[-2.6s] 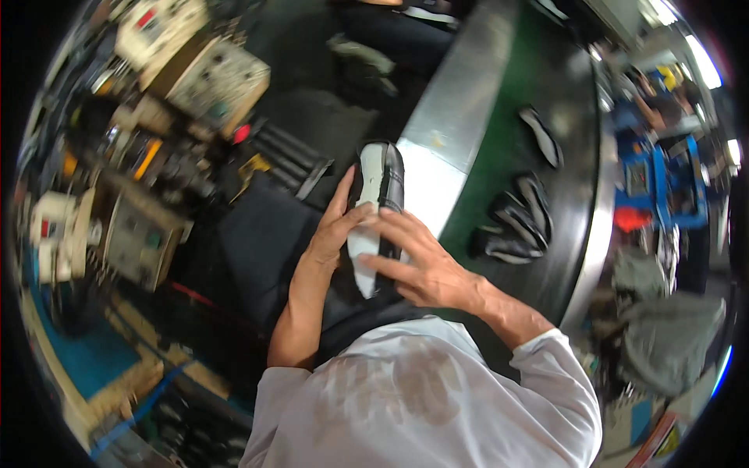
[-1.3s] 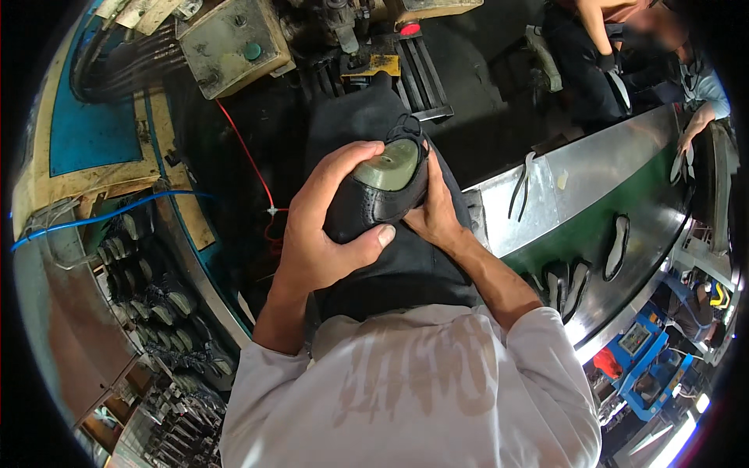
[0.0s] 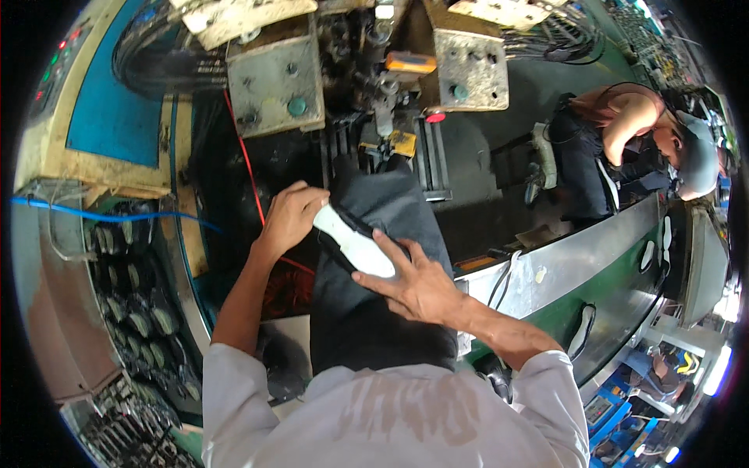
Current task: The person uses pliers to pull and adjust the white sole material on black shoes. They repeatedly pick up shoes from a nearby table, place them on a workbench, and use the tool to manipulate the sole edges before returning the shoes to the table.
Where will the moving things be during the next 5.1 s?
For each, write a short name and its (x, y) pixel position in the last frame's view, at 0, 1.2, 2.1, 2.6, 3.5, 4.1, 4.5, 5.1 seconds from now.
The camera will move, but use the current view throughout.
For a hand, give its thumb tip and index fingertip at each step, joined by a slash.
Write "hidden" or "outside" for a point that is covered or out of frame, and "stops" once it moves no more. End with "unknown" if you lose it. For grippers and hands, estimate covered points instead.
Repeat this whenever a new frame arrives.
black leather shoe with white sole: (355, 243) (393, 13) outside outside hidden hidden hidden hidden
black leather shoe with white sole: hidden hidden hidden hidden (469, 382) (478, 358) (459, 274) (423, 254)
left hand: (321, 197)/(324, 189) (371, 185)/(367, 170) (364, 193)/(363, 177) (364, 187)/(363, 172) (348, 171)/(352, 155) (485, 296)/(494, 282) (462, 217)/(467, 202) (386, 280)/(415, 258)
right hand: (394, 297)/(358, 278) (388, 61)/(382, 16) outside outside (463, 401)/(493, 394) (478, 363)/(480, 359) (445, 295)/(465, 263) (410, 279)/(458, 214)

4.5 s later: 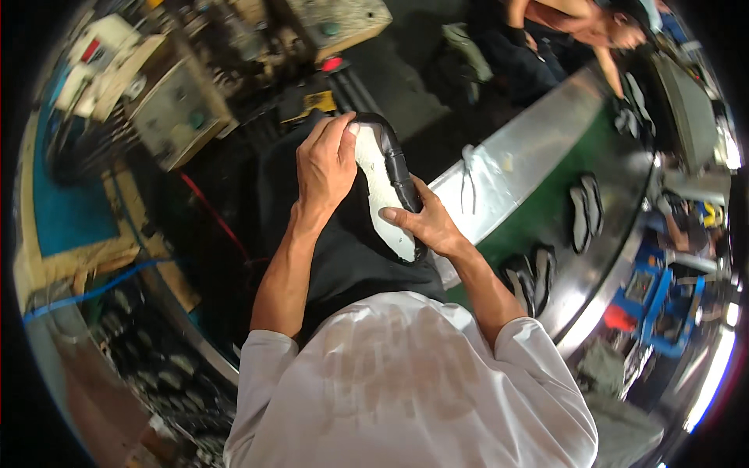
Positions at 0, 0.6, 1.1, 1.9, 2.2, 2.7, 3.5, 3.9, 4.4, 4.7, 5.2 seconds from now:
black leather shoe with white sole: hidden hidden hidden hidden hidden (232, 14) (232, 14) (214, 13) (166, 116) (190, 145) (232, 134)
black leather shoe with white sole: (385, 187) (312, 179) (329, 212) (324, 216) (304, 197) (277, 197) (292, 142) (297, 5) outside outside outside
left hand: (353, 129)/(353, 113) (283, 220)/(279, 182) (351, 247)/(301, 179) (338, 249)/(307, 197) (314, 229)/(274, 168) (246, 176)/(241, 169) (216, 102)/(214, 93) (201, 5)/(217, 1) (132, 145)/(191, 103) (144, 172)/(210, 127) (189, 135)/(237, 124)
right hand: (383, 215)/(404, 178) (338, 215)/(351, 129) (335, 220)/(341, 149) (334, 224)/(340, 158) (326, 214)/(325, 141) (325, 237)/(278, 225) (333, 204)/(295, 171) (324, 74)/(285, 25) (234, 46)/(207, 16) (227, 39)/(207, 9) outside

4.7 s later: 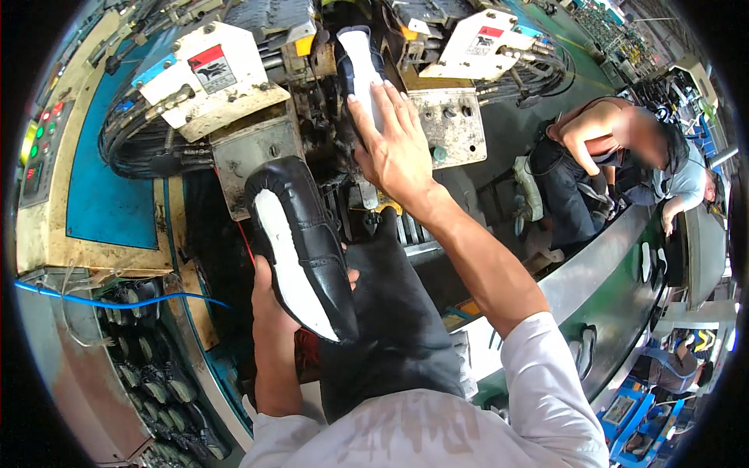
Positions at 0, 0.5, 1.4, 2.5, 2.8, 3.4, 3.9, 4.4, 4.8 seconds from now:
black leather shoe with white sole: (301, 248) (336, 243) (372, 296) (394, 325) (392, 325) (374, 329) (365, 328) (332, 362) (337, 358)
black leather shoe with white sole: (363, 84) (349, 38) hidden hidden hidden hidden hidden hidden hidden
metal lasting pliers: hidden hidden hidden (511, 316) (486, 282) (444, 261) (398, 290) (386, 327) (403, 316)
left hand: (246, 256)/(321, 234) (298, 232)/(340, 230) (355, 283)/(366, 273) (395, 340)/(376, 305) (392, 341)/(371, 305) (364, 338)/(360, 314) (350, 331)/(374, 329) (303, 372)/(342, 359) (316, 369)/(345, 355)
right hand: (362, 143)/(356, 99) (337, 58)/(332, 30) (392, 237)/(380, 217) (500, 322)/(495, 321) (446, 296)/(454, 287) (439, 267)/(442, 256) (421, 301)/(424, 288) (411, 314)/(413, 304) (384, 302)/(388, 292)

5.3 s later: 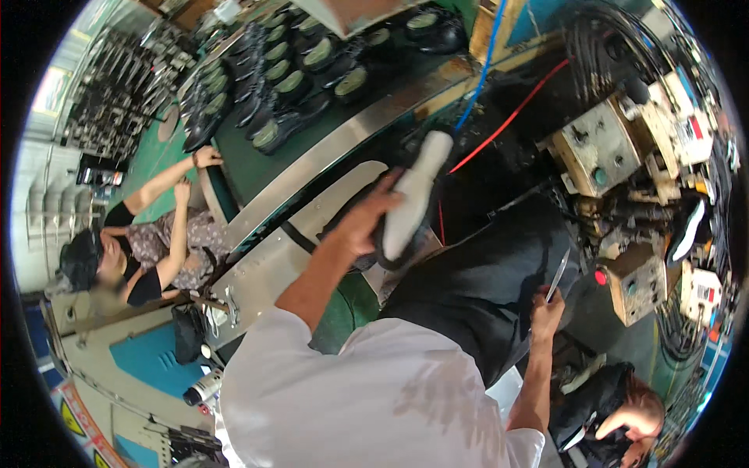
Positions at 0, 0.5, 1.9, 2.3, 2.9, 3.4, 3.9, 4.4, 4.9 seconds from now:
black leather shoe with white sole: (415, 193) (228, 169) hidden hidden hidden hidden hidden hidden hidden
black leather shoe with white sole: hidden hidden (375, 404) (490, 405) (544, 317) (542, 327) (554, 315) (566, 320) (685, 278)
metal lasting pliers: (558, 275) (564, 301) (504, 398) stops
left hand: (401, 200)/(407, 178) (235, 202)/(233, 172) (544, 347)/(545, 356) (549, 395)/(560, 395) (586, 294)/(596, 289) (580, 286)/(580, 280) (575, 277)/(576, 276) (590, 268)/(587, 263) (682, 212)/(675, 226)
right hand: (539, 295)/(540, 291) (557, 297)/(555, 296) (371, 401)/(368, 418) (497, 408)/(482, 406) (533, 323)/(536, 319) (535, 336)/(547, 339) (508, 343)/(539, 326) (528, 348)/(555, 334) (653, 294)/(678, 281)

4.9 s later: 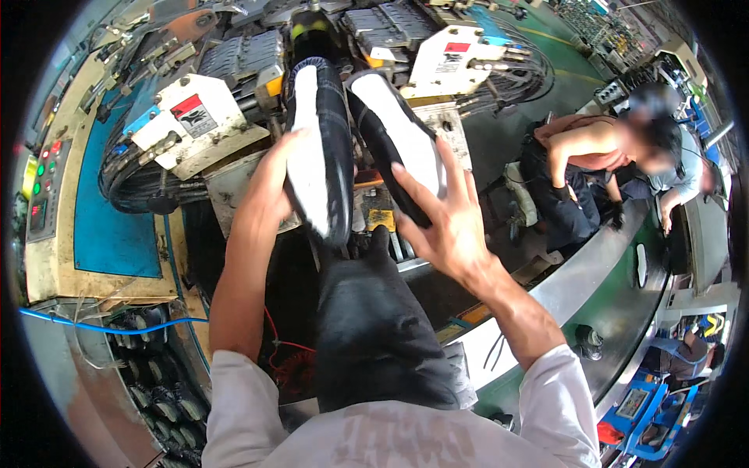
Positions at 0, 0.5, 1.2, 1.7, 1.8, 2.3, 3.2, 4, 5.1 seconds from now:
black leather shoe with white sole: (318, 152) (252, 290) (316, 301) (332, 286) (332, 286) (364, 338) (376, 352) (374, 353) (370, 354)
black leather shoe with white sole: (398, 140) (338, 117) hidden hidden hidden hidden hidden hidden hidden
metal lasting pliers: (496, 349) (496, 349) (496, 349) (496, 349) (496, 349) (496, 349) (497, 342) (410, 275) (386, 313)
left hand: (303, 133)/(329, 135) (231, 319)/(267, 269) (283, 302)/(329, 293) (299, 281)/(344, 280) (304, 282)/(345, 281) (355, 334)/(348, 308) (375, 358)/(368, 341) (373, 362)/(363, 339) (368, 365)/(364, 342)
right hand: (403, 218)/(395, 169) (337, 178)/(334, 135) (297, 134)/(301, 87) (273, 113)/(280, 67) (275, 115)/(282, 69) (379, 294)/(373, 266) (493, 340)/(487, 337) (417, 306)/(423, 296) (412, 317)/(413, 306)

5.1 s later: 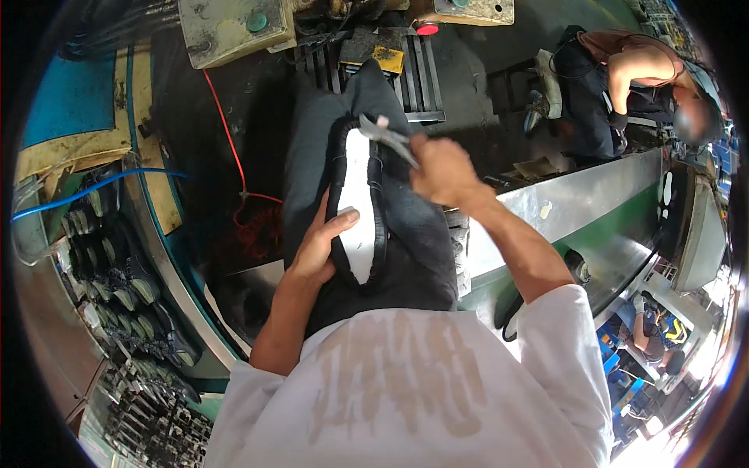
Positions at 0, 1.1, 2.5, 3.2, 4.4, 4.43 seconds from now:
black leather shoe with white sole: (357, 201) (226, 341) hidden hidden hidden hidden
black leather shoe with white sole: hidden hidden (436, 348) (496, 258) (401, 175) (408, 185)
metal lasting pliers: (390, 139) (390, 157) (497, 219) stops
left hand: (354, 214)/(350, 185) (228, 357)/(227, 330) (354, 110)/(382, 101) (523, 209)/(540, 197) (399, 256)/(401, 88) (423, 308)/(410, 91)
right hand: (420, 158)/(424, 144) (414, 169)/(409, 156) (489, 347)/(492, 348) (491, 269)/(484, 263) (405, 203)/(455, 135) (405, 201)/(460, 132)

